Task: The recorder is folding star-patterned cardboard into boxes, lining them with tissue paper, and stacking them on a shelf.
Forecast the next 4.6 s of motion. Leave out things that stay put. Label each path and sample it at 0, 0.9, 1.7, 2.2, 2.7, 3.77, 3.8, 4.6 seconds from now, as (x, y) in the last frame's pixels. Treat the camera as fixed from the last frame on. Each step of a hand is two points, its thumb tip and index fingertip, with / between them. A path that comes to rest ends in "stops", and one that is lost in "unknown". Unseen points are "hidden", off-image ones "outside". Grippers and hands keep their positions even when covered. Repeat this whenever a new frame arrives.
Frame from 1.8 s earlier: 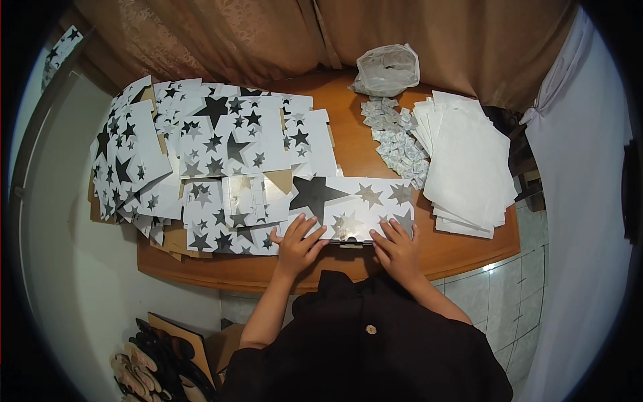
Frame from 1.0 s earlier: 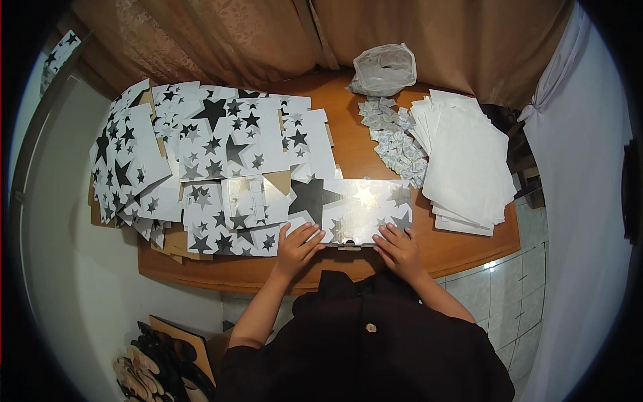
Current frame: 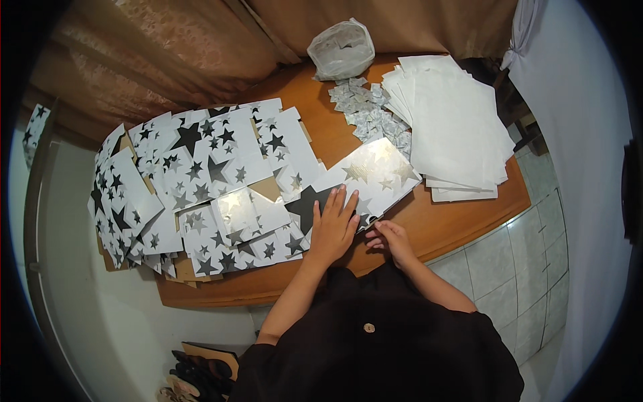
star-patterned cardboard box: (354, 193) (356, 193) (356, 194) (356, 191) (355, 209) (301, 219) (294, 224) hidden
left hand: (356, 218)/(354, 195) (360, 225)/(357, 200) (362, 227)/(357, 200) (366, 227)/(359, 200) (331, 245)/(340, 229) (334, 258)/(315, 233) (330, 261)/(312, 233) (43, 237)/(40, 204)
right hand: (378, 224)/(372, 229) (377, 227)/(370, 232) (373, 224)/(369, 230) (399, 205)/(403, 201) (388, 183)/(383, 160) (373, 276)/(402, 187) (370, 284)/(404, 187) (62, 243)/(25, 182)

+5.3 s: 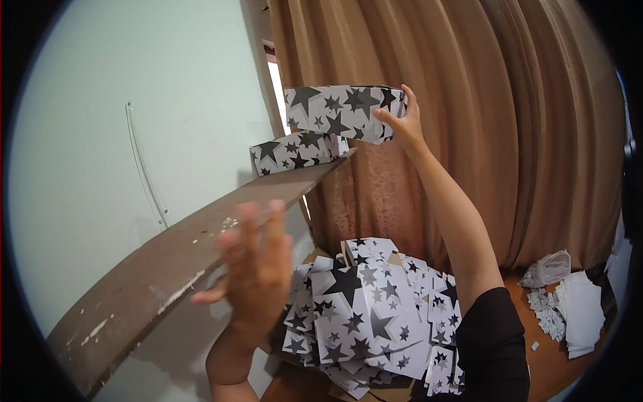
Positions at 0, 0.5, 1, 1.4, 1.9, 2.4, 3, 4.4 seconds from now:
star-patterned cardboard box: (345, 113) (327, 102) (298, 109) (290, 116) (291, 114) (286, 117) (281, 108) (281, 108)
star-patterned folding box with brown interior: hidden hidden hidden hidden hidden hidden (467, 345) (515, 361)
left hand: (281, 241)/(272, 212) (314, 200)/(309, 184) (308, 190)/(311, 188) (311, 187)/(311, 198) (310, 187)/(310, 194) (315, 183)/(318, 182) (369, 292)/(376, 284) (492, 362)/(502, 350)
right hand: (375, 113)/(404, 87) (352, 96)/(380, 71) (328, 91)/(344, 78) (315, 109)/(328, 91) (309, 141)/(345, 112) (299, 146)/(330, 127) (441, 241)/(439, 225) (525, 362)/(526, 351)

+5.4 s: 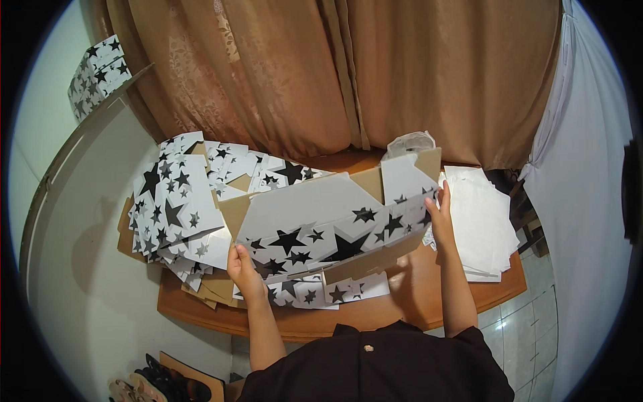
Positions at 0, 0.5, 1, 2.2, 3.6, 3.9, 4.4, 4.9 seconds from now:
star-patterned folding box with brown interior: (332, 223) (384, 243) (409, 240) (413, 254) (409, 280) stops
left hand: (237, 245)/(248, 248) (266, 238)/(284, 227) (406, 302)/(395, 239) (403, 258)/(382, 234) (385, 265)/(380, 241) (379, 282)/(384, 265) (366, 280)/(366, 263) (375, 282)/(373, 265)
right hand: (425, 202)/(440, 182) (437, 228)/(413, 217) (443, 245)/(410, 233) (444, 258)/(433, 240) (427, 293)/(440, 258) (437, 280)/(445, 259) (442, 270)/(443, 259) (451, 276)/(447, 254)

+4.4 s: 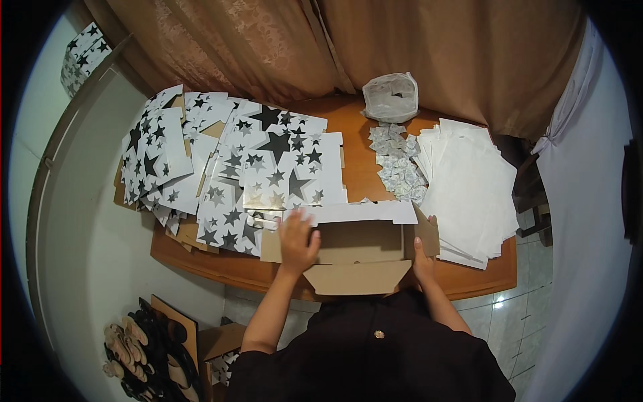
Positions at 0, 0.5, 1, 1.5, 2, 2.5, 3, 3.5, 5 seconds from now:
star-patterned folding box with brown interior: (357, 244) (358, 243) (354, 240) (350, 239) (354, 239) (351, 234) (355, 236) (354, 236) (335, 212)
left hand: (321, 236)/(318, 218) (332, 240)/(331, 221) (336, 232)/(340, 219) (247, 245)/(229, 237) (318, 241)/(294, 220) (301, 253)/(288, 230) (350, 270)/(345, 248) (352, 269)/(349, 248) (278, 144)/(298, 156)
right hand: (414, 240)/(420, 226) (418, 251)/(421, 223) (397, 258)/(394, 234) (402, 243)/(401, 232) (407, 262)/(406, 243) (401, 256)/(405, 242) (385, 262)/(381, 247) (384, 265)/(379, 244) (375, 276)/(380, 251)

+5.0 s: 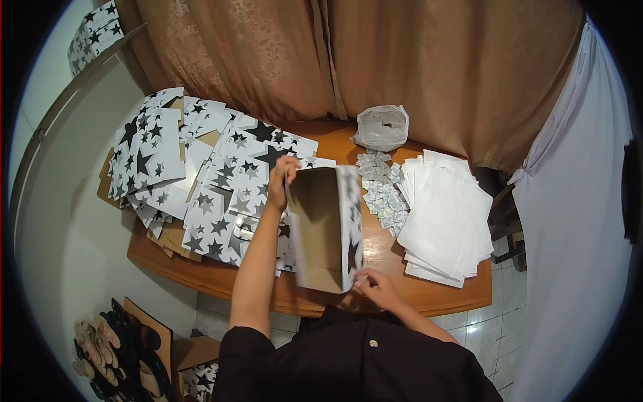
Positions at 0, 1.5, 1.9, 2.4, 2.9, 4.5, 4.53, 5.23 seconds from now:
star-patterned folding box with brown interior: (323, 229) (345, 258) (350, 261) (356, 261) (356, 241) (344, 242) (345, 241) (334, 241)
left hand: (277, 160)/(292, 173) (282, 274)/(271, 262) (305, 292)/(301, 272) (297, 276)/(303, 257) (339, 259)/(344, 240) (316, 284)/(319, 279) (316, 285)/(317, 282) (317, 299)/(326, 291)
right hand: (358, 292)/(363, 268) (387, 223)/(400, 212) (330, 309)/(316, 299) (334, 291)/(319, 280) (399, 263)/(399, 241) (386, 291)/(386, 288) (385, 291)/(386, 288) (417, 253)/(418, 247)

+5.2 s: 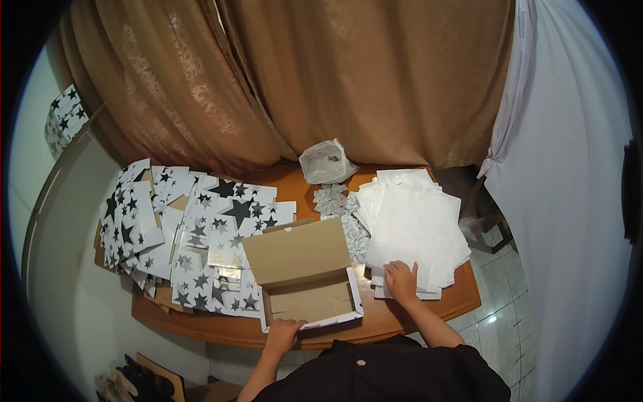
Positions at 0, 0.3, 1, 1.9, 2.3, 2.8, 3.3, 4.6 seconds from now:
star-patterned folding box with brown interior: (304, 278) (294, 269) (283, 268) (283, 268) (283, 268) (283, 268) (283, 268) (280, 272)
white tissue paper sheet: (412, 233) (411, 245) (333, 287) (285, 277) (303, 282) (297, 290) (310, 295) (297, 299)
small silica gel packet: hidden hidden hidden hidden hidden (371, 253) (331, 288) hidden
left hand: (297, 333)/(304, 325) (292, 322)/(289, 297) (323, 264)/(316, 248) (284, 283)/(291, 271) (309, 302)/(321, 289) (302, 304)/(304, 306) (305, 304)/(312, 287) (278, 284)/(278, 284)
right hand: (387, 275)/(386, 269) (410, 256)/(410, 253) (339, 333)/(334, 328) (311, 322)/(313, 308) (330, 284)/(330, 277) (372, 257)/(374, 255) (329, 291)/(329, 283) (322, 281)/(319, 270)

